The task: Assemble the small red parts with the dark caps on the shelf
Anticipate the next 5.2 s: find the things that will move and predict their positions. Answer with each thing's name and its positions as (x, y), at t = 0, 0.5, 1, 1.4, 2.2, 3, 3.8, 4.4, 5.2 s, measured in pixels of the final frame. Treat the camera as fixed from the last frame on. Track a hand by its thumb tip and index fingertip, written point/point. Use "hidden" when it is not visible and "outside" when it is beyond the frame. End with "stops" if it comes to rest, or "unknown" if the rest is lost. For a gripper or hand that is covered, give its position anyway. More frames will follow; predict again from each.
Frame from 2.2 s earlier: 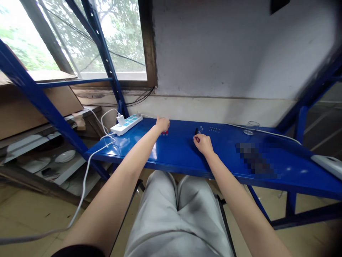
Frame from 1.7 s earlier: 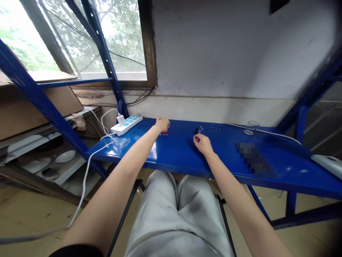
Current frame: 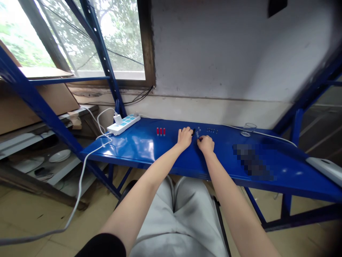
black spray cap: (192, 133) (184, 136) (180, 136) (180, 136) (179, 135) (184, 135) (186, 137) (187, 137) (188, 129)
small clear vial: (198, 133) (198, 133) (196, 134) (195, 134) (188, 135) (189, 137) (188, 137) (188, 137) (176, 135)
left hand: (191, 136)/(193, 134) (187, 137)/(186, 136) (185, 136)/(184, 135) (184, 136)/(183, 135) (181, 135)/(181, 135) (185, 136)/(187, 129) (187, 138)/(187, 136) (186, 138)/(187, 136) (186, 130)/(188, 131)
right hand: (199, 139)/(199, 139) (197, 137)/(199, 138) (196, 137)/(198, 138) (197, 138)/(197, 139) (193, 139)/(193, 140) (193, 139)/(193, 140) (191, 138)/(191, 138) (190, 138)/(191, 140) (188, 136)/(189, 137)

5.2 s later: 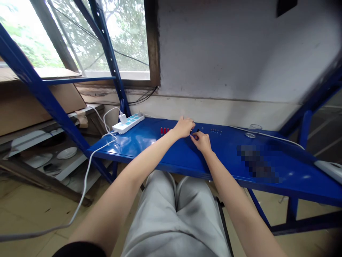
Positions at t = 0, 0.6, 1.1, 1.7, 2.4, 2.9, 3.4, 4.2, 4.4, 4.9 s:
black spray cap: (192, 129) (173, 131) stops
black spray cap: (198, 130) (198, 130) (198, 130) (198, 130) (198, 130) (198, 130) (198, 130) (197, 132) (194, 134) (187, 135)
small clear vial: (181, 135) (173, 134) stops
left hand: (190, 130)/(192, 131) (172, 129)/(172, 128) (171, 129)/(172, 128) (171, 129)/(171, 129) (171, 129)/(172, 129) (171, 129)/(172, 128) (190, 132)/(193, 128) (195, 134)/(196, 133) (193, 135)/(193, 136) (188, 135)/(188, 135)
right hand: (192, 135)/(193, 137) (192, 135)/(192, 138) (192, 135)/(192, 138) (192, 135)/(192, 138) (192, 135)/(192, 138) (202, 133)/(202, 136) (204, 135)/(203, 138) (202, 137)/(201, 138) (200, 138)/(199, 137) (198, 136)/(198, 134)

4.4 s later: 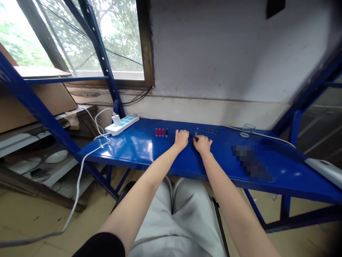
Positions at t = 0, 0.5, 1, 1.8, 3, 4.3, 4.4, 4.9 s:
black spray cap: (189, 135) (182, 135) (179, 136) (179, 136) (188, 132) (171, 132) stops
small clear vial: (198, 129) (198, 129) (198, 129) (192, 134) (191, 133) (171, 135) (171, 135) hidden
left hand: (188, 135)/(188, 136) (183, 136)/(183, 136) (182, 136)/(182, 136) (182, 137)/(182, 137) (188, 131)/(189, 131) (169, 129)/(172, 130) (169, 129)/(172, 130) (181, 131)/(183, 132)
right hand: (195, 138)/(194, 137) (193, 137)/(194, 134) (192, 136)/(194, 134) (197, 130)/(197, 133) (192, 129)/(194, 134) (192, 131)/(194, 134) (192, 131)/(194, 134) (190, 135)/(191, 138)

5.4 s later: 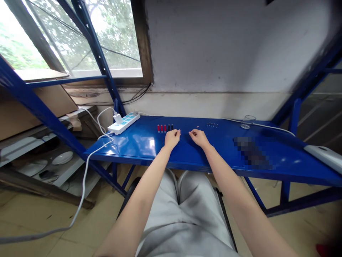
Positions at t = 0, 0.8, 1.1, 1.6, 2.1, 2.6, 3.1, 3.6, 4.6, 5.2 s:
black spray cap: (172, 127) (172, 127) (172, 127) (172, 127) (172, 127) (172, 128) (176, 127) (180, 130) stops
small clear vial: hidden hidden hidden hidden (172, 131) (172, 132) (177, 131) (184, 131) (187, 131) (187, 132)
left hand: (180, 130)/(180, 137) (179, 130)/(180, 137) (180, 130)/(180, 137) (180, 130)/(180, 137) (160, 125)/(166, 129) (162, 126)/(166, 129) unknown
right hand: (190, 133)/(190, 136) (190, 133)/(191, 137) (190, 133)/(190, 137) (190, 133)/(190, 137) (180, 134)/(180, 133) (171, 133)/(173, 132) (177, 131)/(177, 131) (185, 131)/(184, 131) (190, 126)/(187, 132) (188, 126)/(187, 132)

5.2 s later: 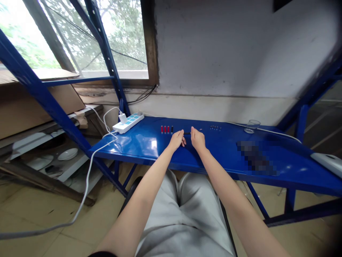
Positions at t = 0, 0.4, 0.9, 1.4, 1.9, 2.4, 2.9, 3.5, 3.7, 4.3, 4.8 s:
black spray cap: (185, 133) (184, 133) (185, 133) (183, 133) (182, 131) (184, 133) (185, 133) (188, 134) (199, 128) stops
small clear vial: (190, 133) (190, 133) (190, 133) (189, 132) (189, 125) (184, 128) (186, 128) (192, 130) hidden hidden hidden
left hand: (184, 130)/(185, 137) (184, 129)/(183, 138) (185, 133)/(185, 132) (183, 128)/(183, 135) (182, 128)/(181, 133) (185, 130)/(185, 132) (185, 131)/(186, 131) (186, 133)/(188, 131) (184, 135)/(187, 135) stops
right hand: (192, 128)/(190, 134) (192, 128)/(190, 135) (192, 128)/(190, 134) (191, 128)/(190, 137) (195, 126)/(193, 132) (187, 131)/(186, 133) (186, 132)/(186, 135) (187, 135)/(190, 136) (198, 129)/(199, 131) (197, 129)/(198, 129) (200, 131)/(199, 130)

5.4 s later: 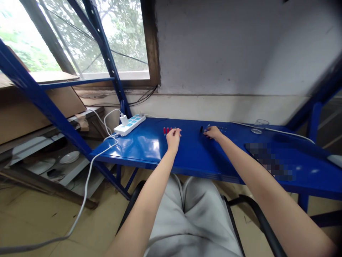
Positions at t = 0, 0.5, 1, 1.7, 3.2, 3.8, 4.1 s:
left hand: (179, 129)/(182, 131) (175, 129)/(178, 131) (176, 130)/(179, 132) (177, 130)/(179, 132) (162, 131)/(164, 133) (165, 131)/(167, 133) (165, 129)/(168, 132)
right hand: (202, 132)/(204, 130) (209, 131)/(208, 126) (211, 130)/(210, 130) (206, 133)/(206, 131) (191, 135)/(191, 134) (172, 136)/(175, 134) (174, 135)/(176, 135)

